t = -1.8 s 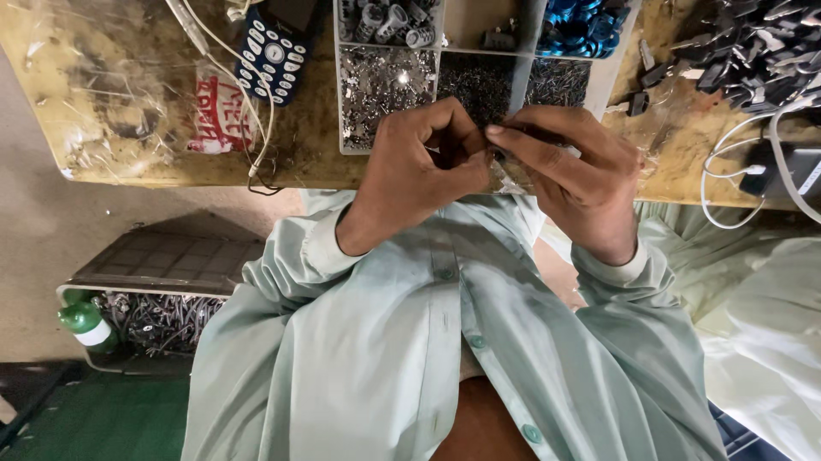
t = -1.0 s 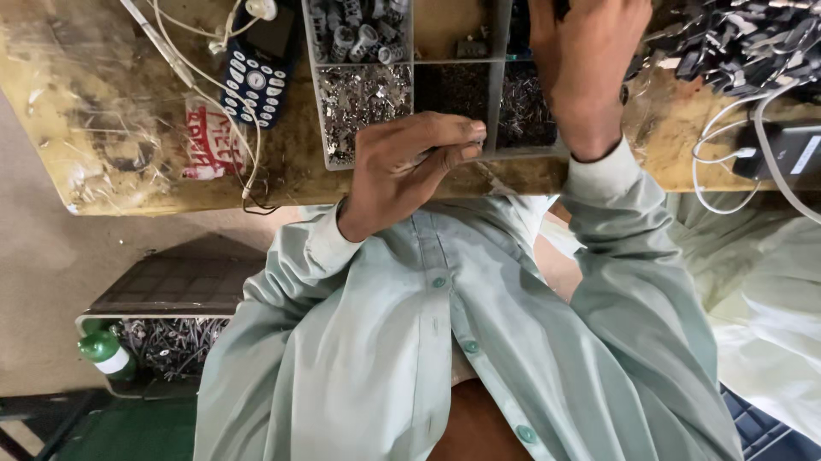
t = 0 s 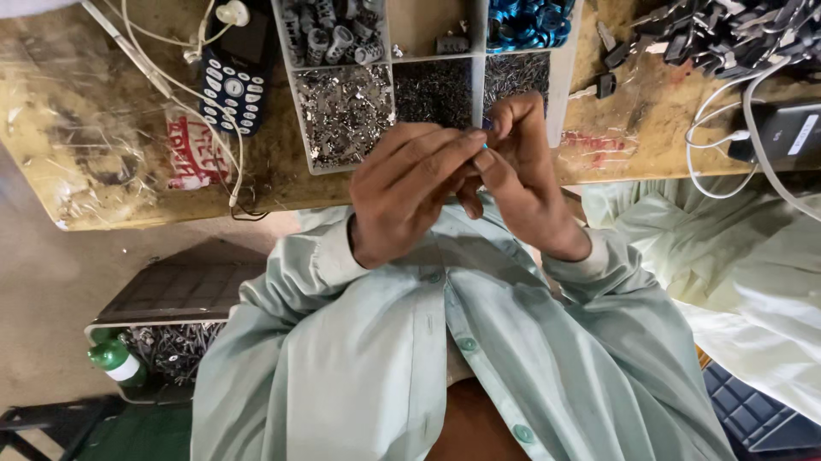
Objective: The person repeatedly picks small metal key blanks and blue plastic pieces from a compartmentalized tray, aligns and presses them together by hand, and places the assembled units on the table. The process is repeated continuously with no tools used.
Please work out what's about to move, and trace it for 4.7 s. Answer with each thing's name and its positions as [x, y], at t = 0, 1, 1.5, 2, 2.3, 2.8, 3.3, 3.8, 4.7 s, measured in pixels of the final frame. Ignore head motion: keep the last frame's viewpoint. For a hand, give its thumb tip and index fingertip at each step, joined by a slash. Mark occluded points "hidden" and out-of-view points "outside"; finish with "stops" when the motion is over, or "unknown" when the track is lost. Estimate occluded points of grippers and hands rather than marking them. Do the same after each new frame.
blue metallic cap: [485, 143] [484, 155] [522, 125] [564, 92] [592, 71] stops
small dark shutter disc: hidden hidden hidden hidden hidden hidden [458, 132] [457, 141] [443, 142]
left hand: [475, 164]/[479, 129] [466, 163]/[478, 125] [466, 174]/[482, 142] [372, 150]/[360, 135] [364, 141]/[355, 137] [391, 134]/[392, 109] [446, 134]/[443, 112] [444, 142]/[448, 122] [436, 145]/[437, 138]
right hand: [479, 146]/[492, 119] [499, 168]/[493, 118] [504, 159]/[498, 107] [602, 103]/[608, 70] [446, 128]/[452, 109] [441, 115]/[445, 106] [471, 127]/[463, 132] [462, 133]/[455, 140] [515, 118]/[518, 113]

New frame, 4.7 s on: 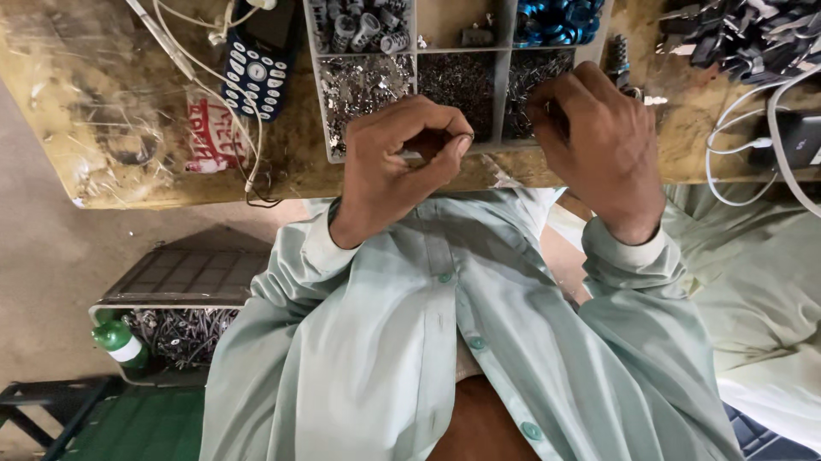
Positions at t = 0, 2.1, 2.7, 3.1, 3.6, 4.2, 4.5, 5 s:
blue metallic cap: hidden hidden hidden hidden hidden [557, 98] [517, 133] [509, 149]
left hand: [461, 140]/[463, 132] [453, 136]/[460, 128] [468, 135]/[463, 137] [479, 141]/[475, 130] [476, 148]/[479, 143] [477, 152]/[492, 140] [485, 167]/[496, 153] [482, 189]/[508, 169]
right hand: [541, 115]/[545, 110] outside [513, 121]/[496, 100] [505, 141]/[504, 122] outside [576, 94]/[569, 85] [532, 147]/[527, 119] [516, 185]/[527, 135]

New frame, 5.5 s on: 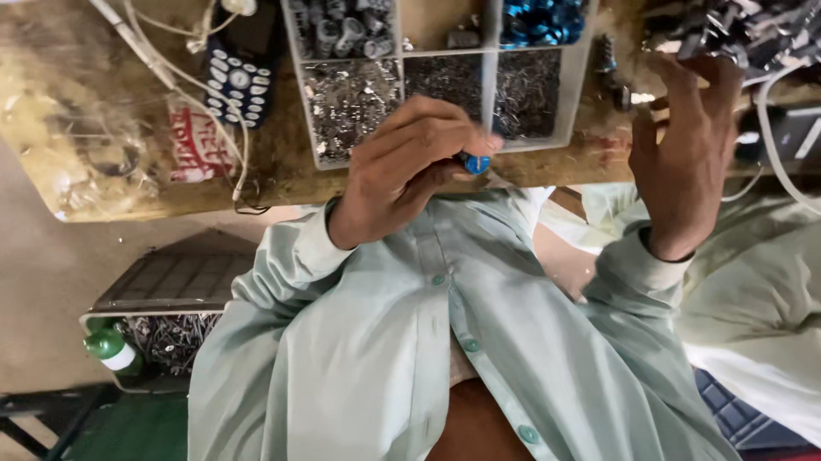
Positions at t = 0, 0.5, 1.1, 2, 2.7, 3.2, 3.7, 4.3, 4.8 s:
grey lock cylinder: [605, 51] [594, 74] hidden hidden hidden hidden hidden hidden hidden
pair of black-headed keys: [622, 93] [594, 133] [508, 151] [487, 186] hidden hidden hidden hidden hidden
grey lock cylinder: [466, 156] [484, 148] [474, 168] hidden hidden hidden hidden hidden hidden
blue metallic cap: [477, 164] [492, 152] [484, 167] hidden hidden hidden hidden hidden hidden
left hand: [471, 167]/[482, 143] [484, 162]/[485, 136] [472, 174]/[472, 154] [460, 192]/[436, 168] [372, 141]/[360, 139] [391, 140]/[400, 116] [453, 129]/[452, 108] [453, 138]/[453, 116] [453, 142]/[453, 118]
right hand: [620, 96]/[630, 70] [576, 130]/[657, 106] [507, 149]/[534, 140] [482, 210]/[484, 152] [450, 127]/[450, 115] [450, 121]/[452, 110] [481, 114]/[466, 133] [481, 120]/[473, 130] [485, 130]/[467, 143]

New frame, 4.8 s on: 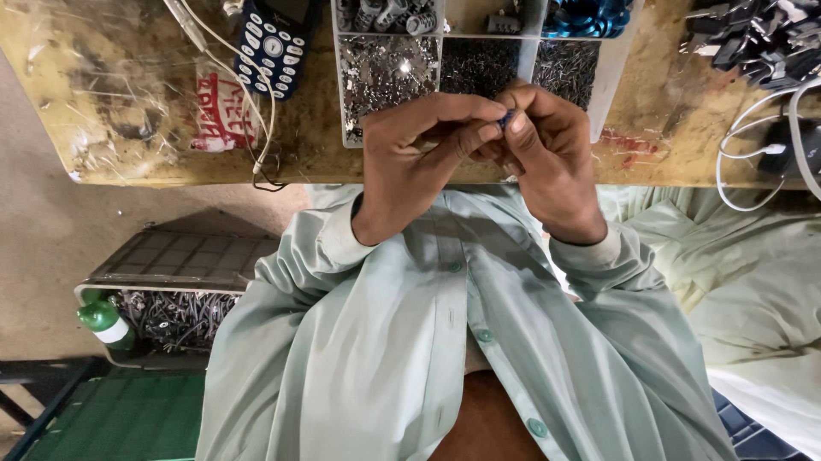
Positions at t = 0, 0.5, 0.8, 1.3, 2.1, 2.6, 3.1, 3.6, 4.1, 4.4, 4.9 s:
small dark shutter disc: [507, 119] [497, 130] [490, 128] [498, 133] [528, 98] [580, 60] [439, 82] [520, 124] [511, 127] [508, 128] [506, 139]
left hand: [490, 130]/[494, 104] [487, 135]/[491, 124] [480, 132]/[486, 125] [492, 137]/[493, 127] [510, 100]/[532, 96] [563, 76]/[578, 72] [436, 82]/[447, 87] [505, 129]/[515, 120] [502, 132]/[506, 125] [501, 134]/[506, 122] [501, 146]/[509, 137]
right hand: [522, 121]/[499, 133] [524, 116]/[526, 112] [565, 140]/[564, 136] [562, 117]/[563, 109] [634, 97]/[629, 97] [649, 110]/[647, 109] [558, 108]/[576, 101] [533, 123]/[549, 122] [517, 134]/[527, 131] [516, 137]/[526, 130] [516, 145]/[524, 140]

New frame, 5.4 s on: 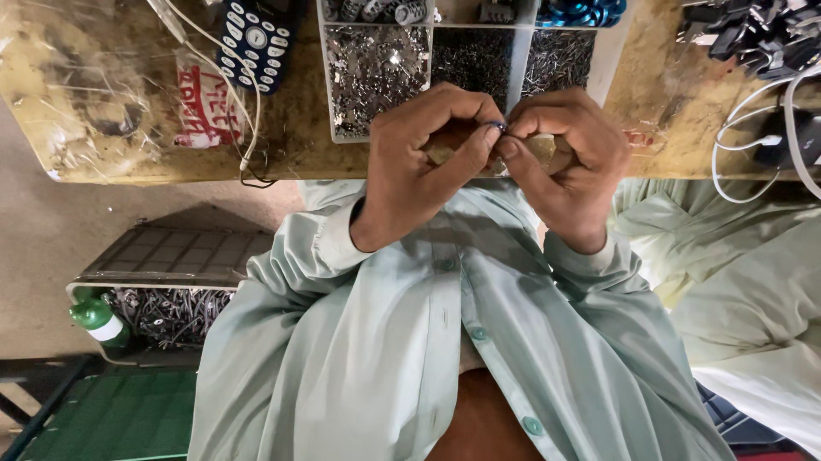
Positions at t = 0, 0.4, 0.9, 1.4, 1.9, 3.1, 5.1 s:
small dark shutter disc: [500, 127] [501, 127] [499, 128] [504, 133] [505, 138] [478, 114] hidden
grey lock cylinder: [498, 13] [498, 13] [498, 13] [498, 13] [498, 13] [486, 12] [505, 117]
left hand: [488, 129]/[489, 125] [495, 140]/[491, 117] [488, 130]/[497, 122] [493, 134]/[500, 124] [501, 145]/[503, 138] [469, 120]/[474, 115] [486, 124]/[504, 114]
right hand: [508, 139]/[524, 132] [508, 123]/[531, 115] [501, 138]/[522, 122] [506, 139]/[527, 125] [506, 147]/[520, 142] [502, 24]/[500, 3] outside

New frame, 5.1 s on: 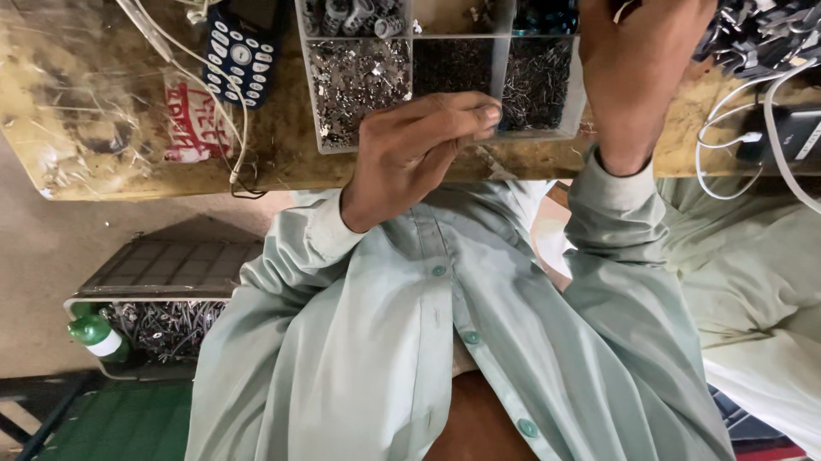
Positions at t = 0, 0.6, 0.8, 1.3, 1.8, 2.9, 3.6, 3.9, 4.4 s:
blue metallic cap: hidden [527, 123] [514, 131] [509, 130] [505, 133] hidden [511, 170] hidden hidden
pair of black-headed keys: hidden hidden hidden hidden hidden [526, 149] [537, 156] [533, 140] [641, 32]
left hand: [475, 125]/[492, 114] [473, 147]/[491, 131] [481, 153]/[496, 140] [505, 143]/[510, 113] [503, 141]/[511, 108] [480, 163]/[502, 134] [498, 181]/[516, 147] [498, 154]/[512, 117] [426, 121]/[421, 98]
right hand: outside [533, 131]/[537, 107] [530, 128]/[518, 113] [542, 120]/[550, 97] [754, 50]/[748, 44] [528, 161]/[528, 114] [528, 173]/[520, 87] [527, 172]/[544, 89] [645, 78]/[661, 26]

